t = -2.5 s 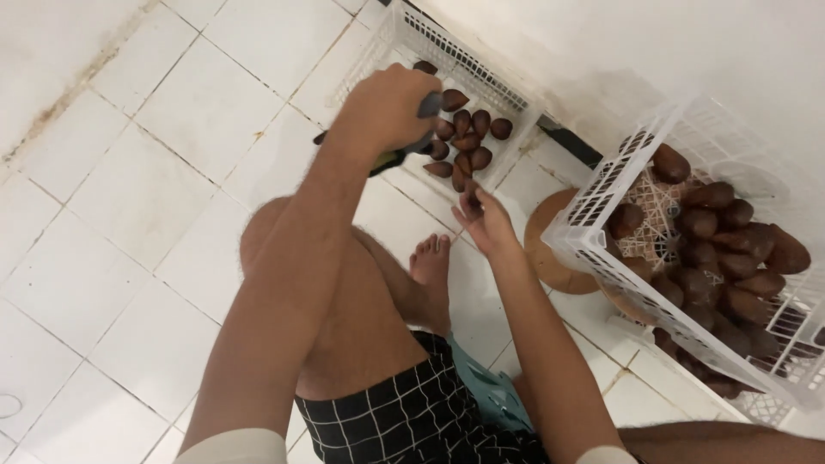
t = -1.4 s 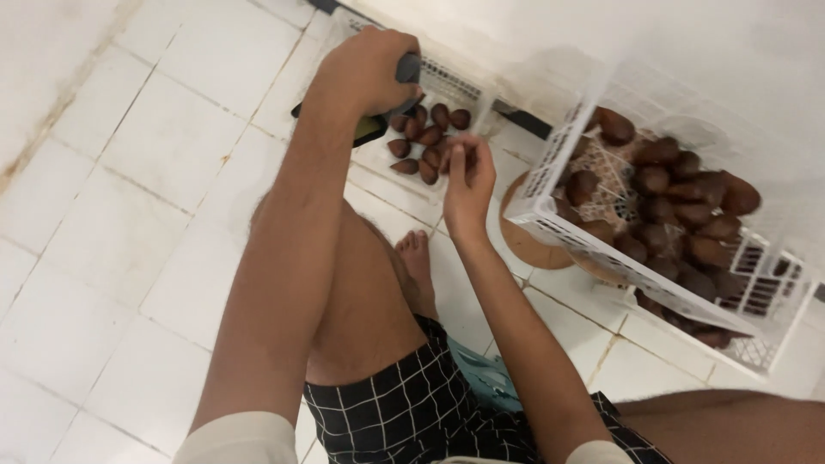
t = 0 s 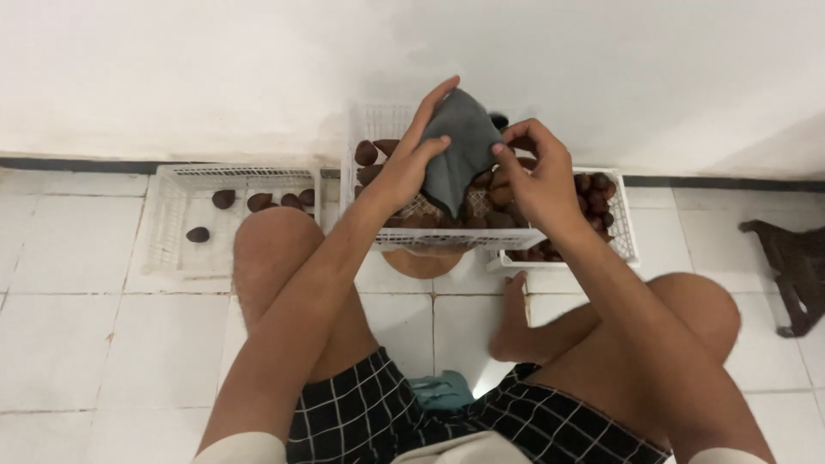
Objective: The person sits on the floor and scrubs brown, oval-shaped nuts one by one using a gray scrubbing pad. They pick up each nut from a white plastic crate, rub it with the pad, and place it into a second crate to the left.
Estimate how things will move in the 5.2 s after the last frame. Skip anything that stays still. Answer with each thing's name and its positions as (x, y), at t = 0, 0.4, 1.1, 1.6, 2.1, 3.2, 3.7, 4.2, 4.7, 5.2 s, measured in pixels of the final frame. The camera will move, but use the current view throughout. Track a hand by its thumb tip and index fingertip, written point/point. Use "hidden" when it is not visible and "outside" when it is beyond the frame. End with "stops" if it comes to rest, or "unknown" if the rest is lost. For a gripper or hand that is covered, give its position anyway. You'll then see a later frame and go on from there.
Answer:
gray scrubbing cloth: (458, 148) (495, 183) (495, 150) (444, 115) (440, 124) (448, 132) (468, 130) (462, 136) (464, 131) (469, 121)
left hand: (443, 132)/(456, 80) (477, 160)/(487, 114) (476, 149)/(473, 142) (445, 110)/(423, 59) (434, 128)/(415, 51) (428, 92)/(431, 88) (453, 150)/(428, 96) (432, 125)/(431, 108) (377, 78)/(433, 121) (434, 125)/(428, 93)
right hand: (497, 143)/(503, 148) (499, 152)/(490, 147) (528, 110)/(541, 82) (485, 126)/(477, 103) (463, 142)/(470, 96) (477, 131)/(491, 109) (481, 134)/(486, 106) (485, 128)/(482, 114) (540, 90)/(491, 125) (487, 130)/(506, 74)

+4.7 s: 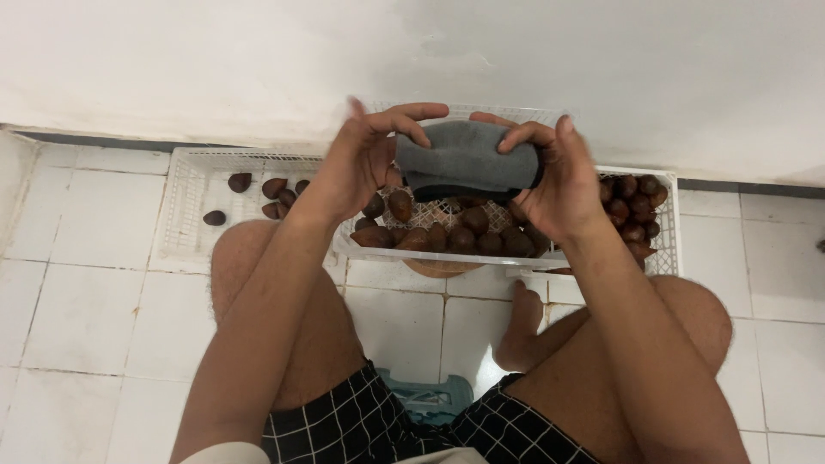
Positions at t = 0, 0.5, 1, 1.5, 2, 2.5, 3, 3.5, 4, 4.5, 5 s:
gray scrubbing cloth: (467, 160) (476, 144) (482, 155) (493, 170) (538, 137) (602, 116) (493, 143) (391, 163) (353, 150) (428, 162) (393, 101)
brown oval nut: (400, 205) (400, 205) (400, 205) (400, 205) (400, 205) (400, 205) (400, 205) (400, 205) (398, 199) (455, 162) (467, 159)
left hand: (359, 99)/(432, 144) (433, 150)/(432, 105) (443, 158)/(438, 109) (455, 167)/(463, 143) (458, 178)/(458, 152) (388, 213)/(398, 194) (478, 183)/(463, 119) (389, 165)/(370, 115) (372, 148)/(350, 117) (440, 168)/(429, 125) (397, 90)/(382, 83)
right hand: (568, 114)/(504, 150) (496, 159)/(527, 87) (499, 163)/(494, 133) (507, 159)/(487, 144) (529, 135)/(542, 96) (594, 101)/(617, 79) (498, 128)/(499, 111) (415, 141)/(422, 109) (389, 210)/(399, 175) (467, 140)/(449, 133) (493, 139)/(451, 138)

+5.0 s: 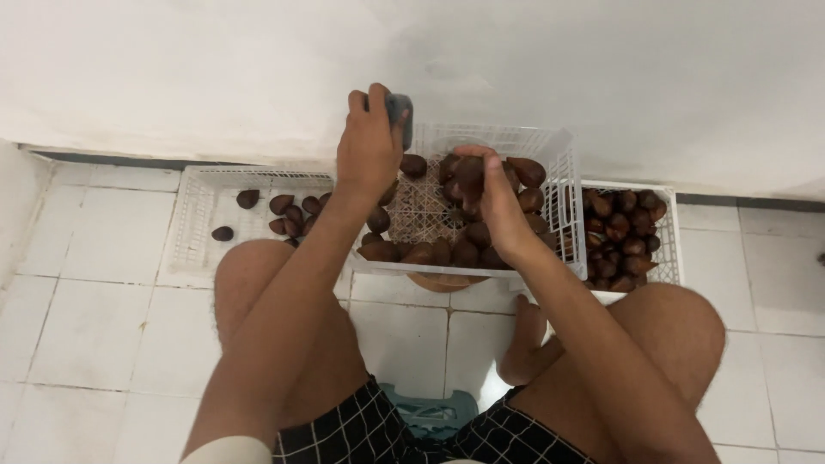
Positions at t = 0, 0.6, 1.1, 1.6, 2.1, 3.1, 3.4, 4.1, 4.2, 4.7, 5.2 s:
gray scrubbing cloth: (400, 121) (434, 144) (429, 144) (443, 150) (476, 163) (460, 145) (431, 139) (424, 131) (450, 138) (433, 128) (427, 127)
brown oval nut: (470, 174) (486, 153) (479, 155) (477, 158) (482, 153) (492, 142) (492, 142) (480, 159) (494, 154) (486, 153) (484, 155)
left hand: (403, 111)/(389, 104) (437, 133)/(428, 120) (432, 131)/(423, 121) (448, 132)/(442, 121) (479, 156)/(476, 137) (462, 135)/(456, 122) (433, 125)/(420, 117) (421, 119)/(412, 106) (453, 125)/(442, 115) (434, 116)/(424, 107) (428, 114)/(420, 108)
right hand: (495, 155)/(455, 155) (474, 172)/(495, 117) (466, 176)/(479, 135) (458, 181)/(470, 138) (495, 162)/(485, 136) (477, 160)/(498, 125) (489, 162)/(506, 121) (487, 175)/(493, 158) (498, 158)/(505, 149) (485, 166)/(502, 150) (479, 173)/(500, 142)

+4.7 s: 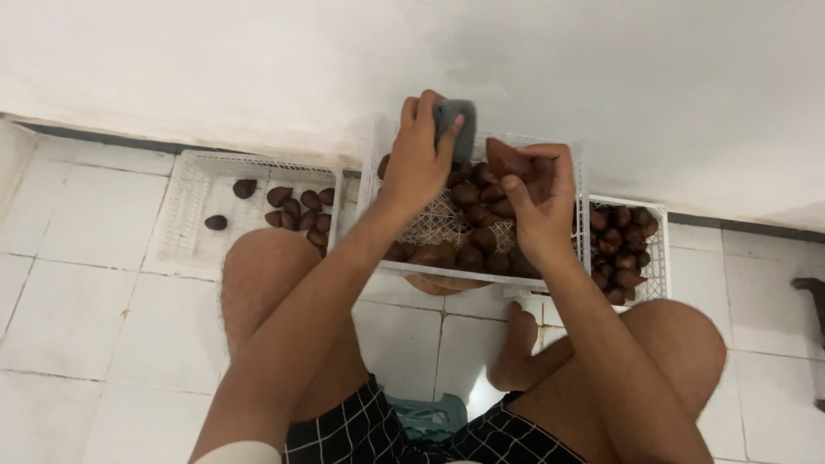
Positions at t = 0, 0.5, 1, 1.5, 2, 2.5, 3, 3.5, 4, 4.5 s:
gray scrubbing cloth: (455, 130) (447, 129) (451, 137) (500, 167) (488, 161) (481, 159) (446, 131) (474, 154) (465, 160) (466, 152)
brown oval nut: (508, 160) (507, 162) (508, 164) (514, 162) (519, 161) (528, 148) (504, 153) (510, 156) (504, 159) (512, 167)
left hand: (458, 118)/(448, 108) (451, 116)/(441, 110) (457, 129)/(442, 121) (499, 161)/(497, 140) (489, 148)/(484, 139) (481, 148)/(479, 137) (455, 107)/(427, 100) (472, 124)/(447, 112) (487, 125)/(461, 117) (476, 130)/(482, 115)
right hand: (507, 172)/(523, 158) (500, 179)/(526, 149) (508, 181)/(537, 148) (511, 162)/(492, 143) (543, 158)/(495, 154) (522, 160)/(547, 139) (514, 157)/(517, 130) (519, 168)/(536, 137) (513, 165)/(505, 134) (514, 174)/(512, 144)

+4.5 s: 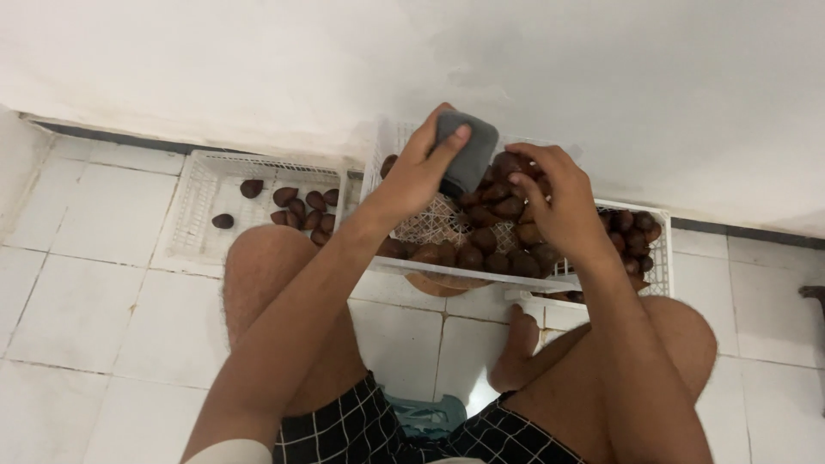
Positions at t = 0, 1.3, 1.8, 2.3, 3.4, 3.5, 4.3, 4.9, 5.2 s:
left hand: (474, 130)/(480, 116) (477, 129)/(479, 113) (473, 123)/(476, 118) (477, 123)/(458, 107) (470, 132)/(477, 120) (477, 127)/(477, 108) (474, 135)/(481, 127) (471, 140)/(477, 133) (474, 140)/(478, 136)

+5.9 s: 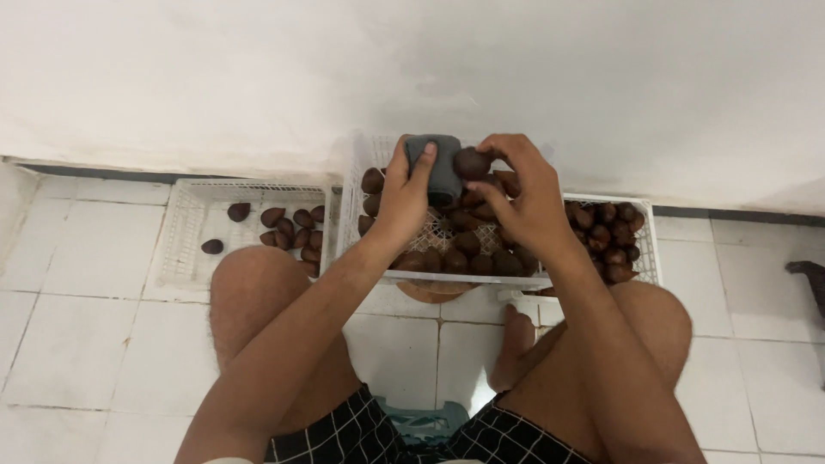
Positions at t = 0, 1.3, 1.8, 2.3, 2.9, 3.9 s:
gray scrubbing cloth: (436, 168) (414, 155) (440, 180) (399, 144) (387, 132) (429, 165)
brown oval nut: (470, 162) (462, 166) (457, 158) (467, 159) (437, 195) (479, 208)
left hand: (444, 139)/(416, 127) (403, 113)/(389, 125) (446, 147)/(426, 136) (397, 121)/(390, 116) (377, 110)/(395, 107) (428, 124)/(419, 132)
right hand: (469, 183)/(479, 146) (457, 186)/(466, 152) (473, 169)/(460, 137) (469, 175)/(468, 139) (448, 183)/(428, 180) (449, 206)/(458, 132)

